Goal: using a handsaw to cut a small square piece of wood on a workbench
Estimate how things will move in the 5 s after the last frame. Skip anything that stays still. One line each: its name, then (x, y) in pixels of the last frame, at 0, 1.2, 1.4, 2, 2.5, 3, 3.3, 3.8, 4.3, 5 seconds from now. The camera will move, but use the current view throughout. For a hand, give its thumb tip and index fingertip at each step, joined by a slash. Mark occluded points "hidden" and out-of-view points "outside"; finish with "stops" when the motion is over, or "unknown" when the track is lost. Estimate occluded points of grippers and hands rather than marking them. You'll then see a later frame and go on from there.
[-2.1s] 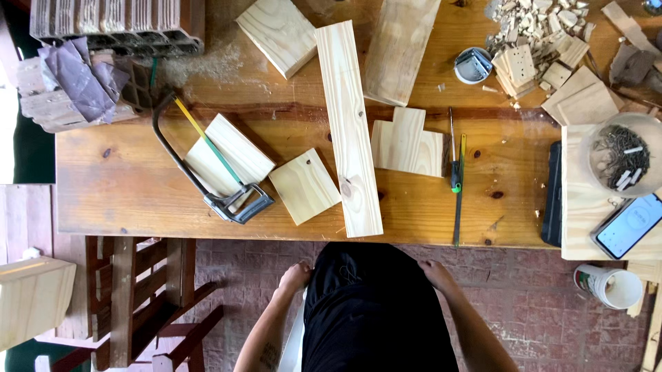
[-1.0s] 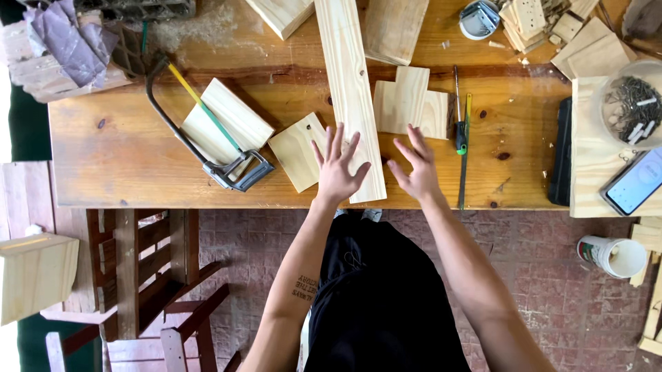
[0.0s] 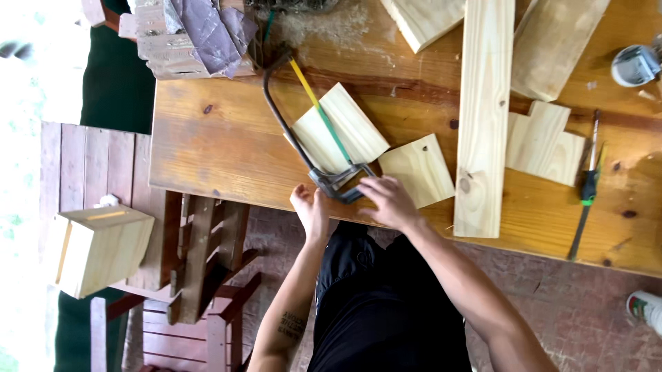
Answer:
hacksaw with metal frame: (313, 139) (452, 140) (476, 151) (384, 208) (344, 199) (303, 202) (309, 199) (310, 198) (314, 194) (314, 202)
small square wood piece with dark knot: (418, 173) (418, 173) (403, 167) (335, 190) (317, 201) (314, 209) (310, 206) (310, 210) (310, 204) (316, 200)
left hand: (320, 190)/(301, 186) (368, 168)/(357, 143) (409, 205)/(402, 166) (363, 214)/(336, 192) (343, 207)/(311, 202) (302, 208)/(298, 218) (303, 207)/(275, 225) (346, 213)/(295, 204) (346, 206)/(293, 201) (303, 203)/(299, 214)
right hand: (353, 213)/(355, 188) (468, 232)/(477, 238) (479, 247)/(493, 252) (444, 264)/(458, 266) (411, 241)/(424, 239) (375, 227)/(389, 225) (382, 228)/(389, 226) (385, 226)/(396, 223) (390, 220)/(402, 217) (391, 222)/(402, 216)

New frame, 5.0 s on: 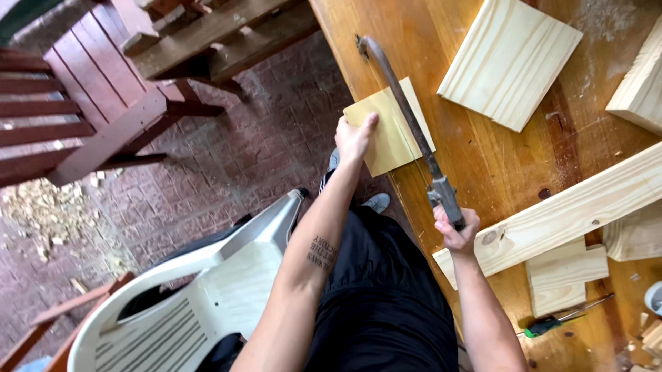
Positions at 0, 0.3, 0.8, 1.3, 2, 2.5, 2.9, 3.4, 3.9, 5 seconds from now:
hacksaw with metal frame: (413, 129) (399, 126) (397, 120) (402, 124) (405, 124) (396, 122) (386, 119) (399, 122) (398, 125) (368, 109)
small square wood piece with dark knot: (389, 127) (374, 133) (377, 130) stops
left hand: (378, 115)/(357, 117) (353, 130)/(339, 140) (357, 127)/(344, 141) stops
right hand: (433, 220)/(443, 226) (435, 209)/(446, 214) (454, 188)/(471, 190) (463, 186)/(481, 187) (475, 187)/(480, 189) (458, 194)/(477, 195) (438, 190)/(455, 191) (467, 193)/(476, 196) (453, 200)/(469, 201) (421, 178)/(435, 181)

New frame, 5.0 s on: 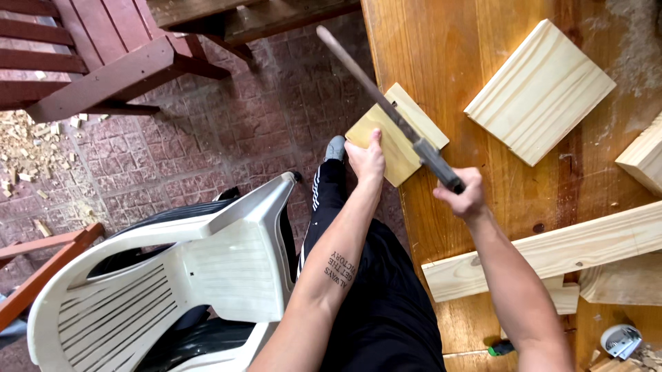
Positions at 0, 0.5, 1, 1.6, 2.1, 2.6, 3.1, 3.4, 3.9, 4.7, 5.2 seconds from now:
hacksaw with metal frame: (391, 112) (412, 148) (426, 140) (426, 139) (429, 143) (418, 143) (439, 146) (409, 132) (413, 142) (426, 147) (422, 143)
left hand: (376, 130)/(357, 138) (367, 132)/(352, 142) (378, 146)/(362, 147) (399, 170)/(417, 116) (407, 140)/(422, 118) (397, 165)/(425, 117) (392, 165)/(423, 117) (395, 168)/(424, 121) (392, 165)/(422, 123) (393, 165)/(421, 112) (396, 163)/(417, 120)
right hand: (429, 192)/(442, 197) (459, 225)/(472, 230) (493, 213)/(495, 216) (491, 209)/(491, 210) (494, 216)/(498, 216) (477, 210)/(490, 217) (501, 221)/(512, 223) (463, 205)/(484, 208) (465, 217)/(485, 218) (483, 221)/(496, 224) (477, 219)/(490, 223)

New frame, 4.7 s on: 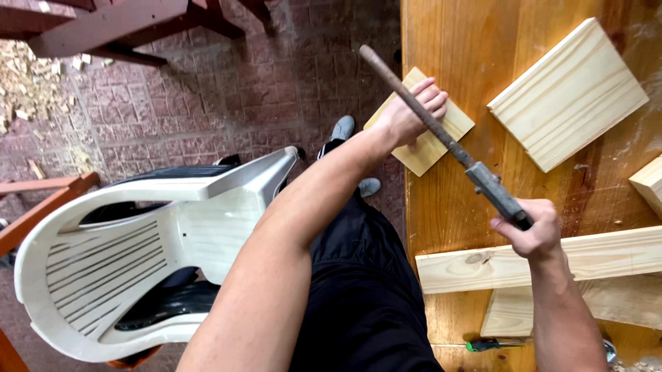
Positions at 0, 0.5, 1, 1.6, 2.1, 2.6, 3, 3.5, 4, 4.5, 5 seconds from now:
hacksaw with metal frame: (446, 138) (441, 134) (399, 89) (451, 129) (449, 128) (444, 126) (443, 125) (471, 117) (470, 145) (452, 192) (399, 208)
small square wood piece with dark knot: (418, 122) (418, 123) (419, 122) (419, 122) (419, 120) (419, 119) (415, 116) (430, 96) (439, 103) (454, 146) (422, 181)
left hand: (406, 153)/(445, 102) (409, 151)/(439, 110) (408, 153)/(438, 115) (410, 151)/(439, 107) (409, 150)/(441, 102) (401, 133)/(355, 122) (397, 120)/(375, 117) (418, 89)/(401, 67) (440, 81)/(436, 62) (474, 129)/(478, 116) (444, 181)/(469, 161)
right hand: (491, 222)/(504, 227) (484, 219)/(497, 225) (440, 174)/(455, 176) (511, 202)/(507, 204) (506, 198)/(506, 203) (501, 198)/(503, 201) (480, 210)/(486, 214) (452, 219)/(462, 222) (417, 235)/(418, 245) (358, 219)/(351, 227) (312, 179)/(309, 178)

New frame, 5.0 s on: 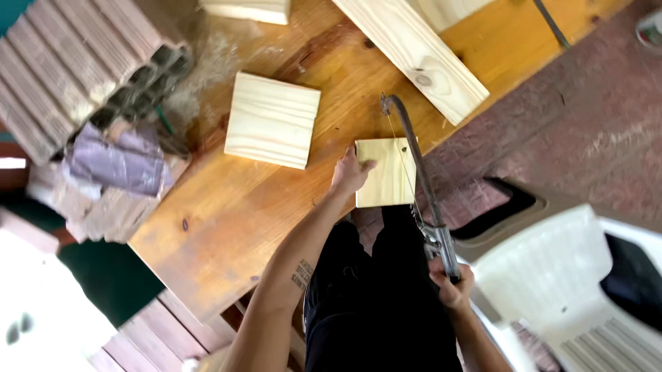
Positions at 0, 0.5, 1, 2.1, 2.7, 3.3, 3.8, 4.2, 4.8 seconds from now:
hacksaw with metal frame: (419, 181) (398, 169) (396, 157) (400, 159) (405, 162) (404, 163) (406, 163) (403, 162) (403, 158)
small square wood piece with dark knot: (386, 173) (377, 154) (374, 150) (372, 149) stops
left hand: (376, 160)/(350, 142) (378, 167)/(365, 136) (378, 160)/(362, 131) stops
right hand: (432, 275)/(433, 275) (400, 251)/(407, 254) (408, 240)/(418, 241) (411, 242)/(417, 244) (413, 246)/(419, 245) (412, 246)/(419, 246) (416, 245)/(419, 245) (417, 242)/(422, 242) (417, 238)/(421, 237)

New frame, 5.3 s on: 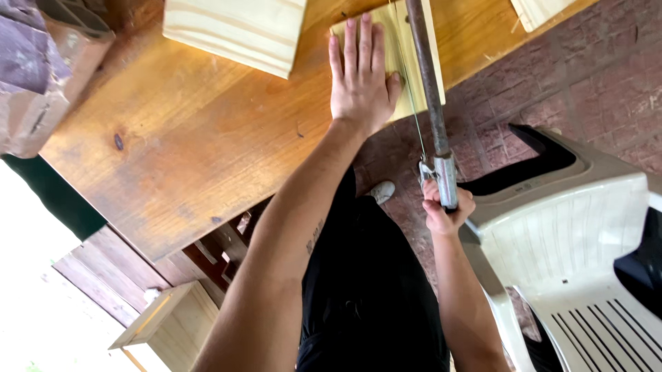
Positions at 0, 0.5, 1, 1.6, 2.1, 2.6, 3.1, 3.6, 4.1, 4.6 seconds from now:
hacksaw with metal frame: (426, 83) (430, 89) (421, 66) (432, 93) (434, 92) (436, 95) (435, 95) (431, 71) (434, 104) (430, 73)
right hand: (426, 199)/(434, 200) (423, 206)/(429, 207) (411, 170)/(420, 172) (425, 204)/(432, 206) (430, 208)/(431, 210) (430, 207)/(433, 209) (427, 208)/(430, 209) (424, 191)/(433, 194) (429, 215)/(441, 212) (448, 198)/(449, 206)

